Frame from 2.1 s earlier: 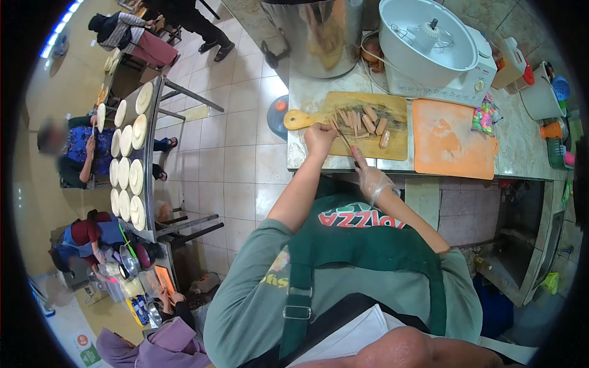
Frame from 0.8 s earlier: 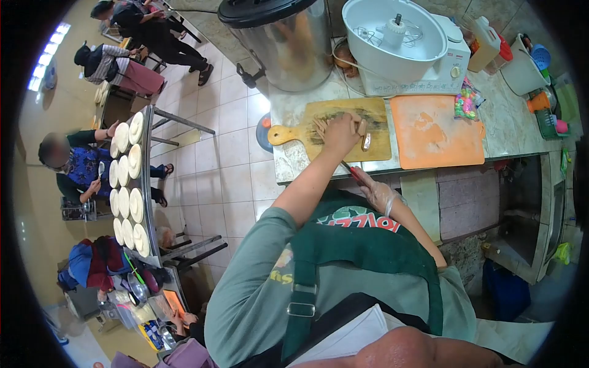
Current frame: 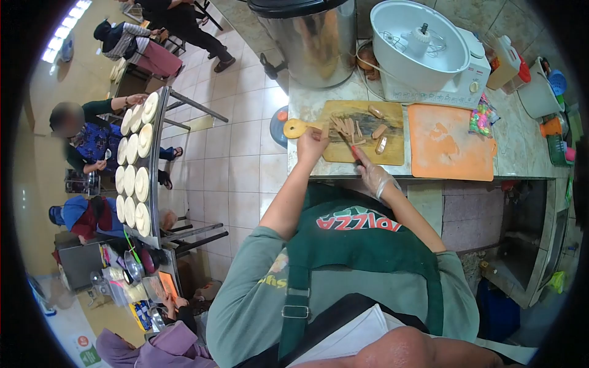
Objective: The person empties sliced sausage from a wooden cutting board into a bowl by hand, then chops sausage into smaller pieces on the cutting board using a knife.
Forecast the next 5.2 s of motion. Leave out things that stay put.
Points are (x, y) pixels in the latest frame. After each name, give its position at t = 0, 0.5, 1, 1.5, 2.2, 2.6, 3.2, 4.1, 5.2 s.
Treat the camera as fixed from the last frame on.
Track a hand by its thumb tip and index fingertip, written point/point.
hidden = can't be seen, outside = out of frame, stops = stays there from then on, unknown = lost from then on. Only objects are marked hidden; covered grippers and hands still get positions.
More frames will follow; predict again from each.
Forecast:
red-handled knife: (352, 149) (343, 146) (342, 147) (346, 149) (345, 153) (344, 151) (336, 142) (341, 149) (357, 166)
right hand: (360, 168)/(356, 147) (349, 163)/(347, 141) (350, 162)/(346, 141) (352, 165)/(350, 143) (352, 170)/(348, 149) (353, 171)/(349, 148) (344, 158)/(339, 138) (350, 170)/(344, 146) (368, 181)/(362, 161)

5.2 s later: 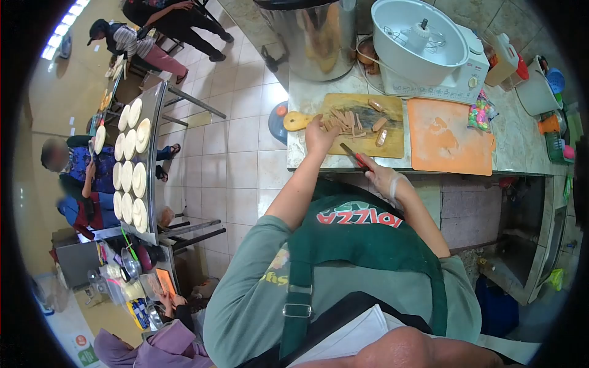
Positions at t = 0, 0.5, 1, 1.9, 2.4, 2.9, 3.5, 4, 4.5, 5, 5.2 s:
red-handled knife: (357, 158) (389, 158) (440, 157) (447, 154) (361, 143) (342, 139) (343, 137) (350, 143) (339, 134) (351, 153) (348, 145)
shiny sausage piece: (382, 137) (382, 137) (382, 137) (379, 124) (326, 126) (328, 127) stops
left hand: (336, 128)/(322, 119) (338, 130)/(326, 117) (378, 123)/(374, 111) (385, 141)/(387, 135) (328, 130)/(318, 123) (330, 133)/(323, 129) (332, 133)/(326, 131) stops
right hand: (369, 173)/(362, 154) (400, 177)/(398, 156) (441, 173)/(444, 155) (447, 171)/(452, 155) (370, 160)/(368, 138) (348, 155)/(346, 133) (351, 153)/(347, 132) (357, 162)/(355, 138) (347, 149)/(342, 127) (361, 172)/(356, 150) (356, 164)/(352, 140)

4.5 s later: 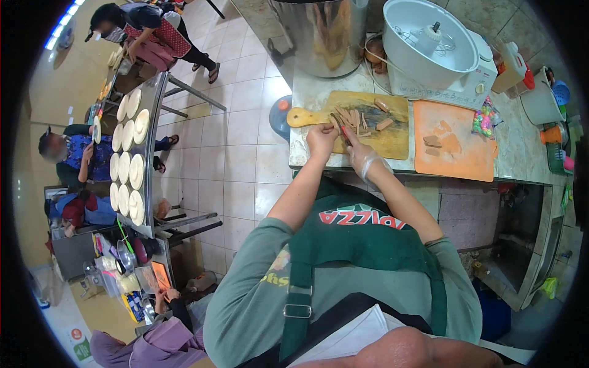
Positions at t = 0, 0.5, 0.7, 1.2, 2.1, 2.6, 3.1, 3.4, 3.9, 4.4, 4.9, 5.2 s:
red-handled knife: (344, 132) (356, 154) (353, 145) (342, 134) (361, 161) (373, 141) (342, 134) (337, 127) (366, 114) (379, 103) (458, 131) (454, 136)
handful of sausage slices: hidden hidden hidden hidden hidden hidden hidden (347, 115) (356, 121) (368, 119) (447, 137) (446, 140)
left hand: (337, 131)/(331, 128) (335, 131)/(331, 130) (335, 131)/(332, 131) (335, 132)/(333, 132) (339, 130)/(328, 122) (341, 127)/(332, 121) (326, 139)/(324, 138) (329, 139)/(329, 136) (354, 139)/(353, 132) (331, 133)/(329, 127) (358, 157)/(356, 153) (358, 151)/(357, 149)
right hand: (351, 149)/(347, 126) (365, 173)/(361, 150) (360, 164)/(357, 140) (350, 155)/(347, 131) (374, 179)/(369, 156) (373, 157)/(374, 149) (355, 140)/(350, 136) (348, 133)/(347, 128) (355, 132)/(359, 127) (369, 122)/(371, 118) (450, 140)/(453, 138) (448, 146)/(453, 140)

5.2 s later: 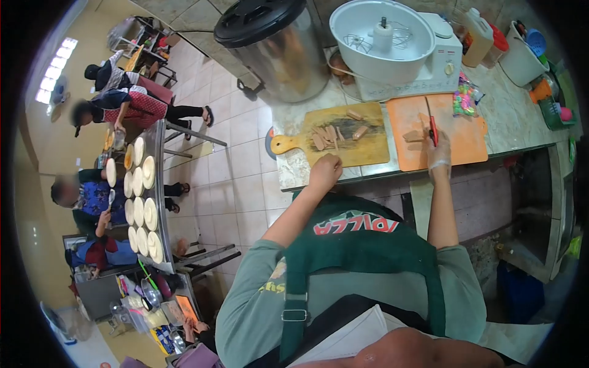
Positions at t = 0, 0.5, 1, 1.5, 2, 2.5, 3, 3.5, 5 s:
red-handled knife: (432, 125) (373, 156) (360, 161) (326, 157) (323, 158) (333, 168) (324, 157) (331, 167) (339, 171)
left hand: (339, 164)/(338, 163) (320, 141)/(311, 131) (307, 150)/(302, 150) (311, 150)/(310, 155) stops
right hand: (428, 137)/(432, 129) (380, 170)/(380, 160) (371, 171)/(367, 160) (337, 173)/(328, 152) (334, 172)/(325, 152) (348, 187)/(338, 165) (336, 175)/(326, 154) (349, 188)/(336, 164) (355, 187)/(347, 167)

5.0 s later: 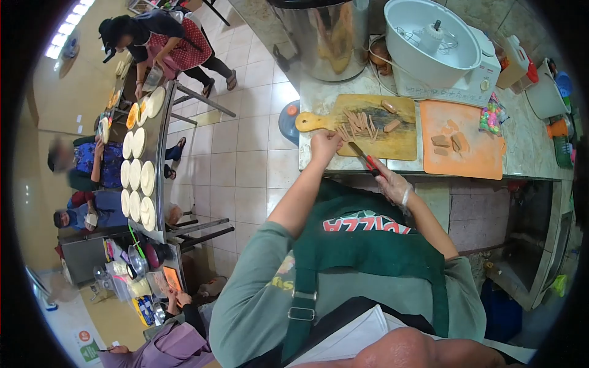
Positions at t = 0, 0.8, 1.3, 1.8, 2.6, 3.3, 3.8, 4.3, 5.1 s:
red-handled knife: (366, 160) (414, 164) (395, 154) (399, 149) (401, 152) (381, 135) (378, 129) (377, 133) (381, 136)
left hand: (338, 137)/(337, 138) (348, 132)/(372, 127) (362, 132)/(360, 114) (377, 144)/(370, 134) (368, 122)/(366, 116) (356, 126)/(352, 114) (339, 133)/(338, 111) (337, 134)/(337, 121) (359, 143)/(356, 137)
right hand: (381, 179)/(375, 158) (417, 188)/(420, 166) (400, 177)/(402, 155) (402, 172)/(404, 151) (404, 175)/(408, 153) (386, 155)/(387, 133) (383, 150)/(384, 128) (383, 152)/(384, 131) (386, 153)/(387, 131)

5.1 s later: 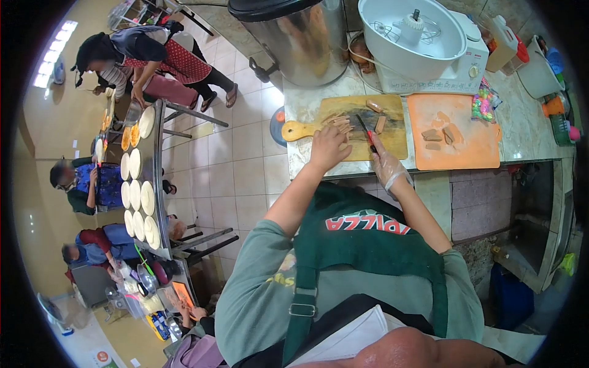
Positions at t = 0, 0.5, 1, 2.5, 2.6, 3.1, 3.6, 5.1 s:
bunch of sausage strips: (339, 125) (344, 130) (344, 129) (353, 125) (354, 126) (354, 124) (353, 127) (352, 129)
left hand: (347, 147)/(343, 141) (347, 138)/(341, 114) (346, 141)/(338, 117) (358, 128)/(357, 121) (358, 129)/(357, 122) (360, 128)/(356, 122) stops
right hand: (375, 155)/(374, 132) (372, 158)/(371, 135) (371, 158)/(369, 136) (377, 161)/(374, 134) (376, 162)/(373, 135) (382, 176)/(377, 145) (379, 162)/(373, 135) (373, 156)/(371, 134)

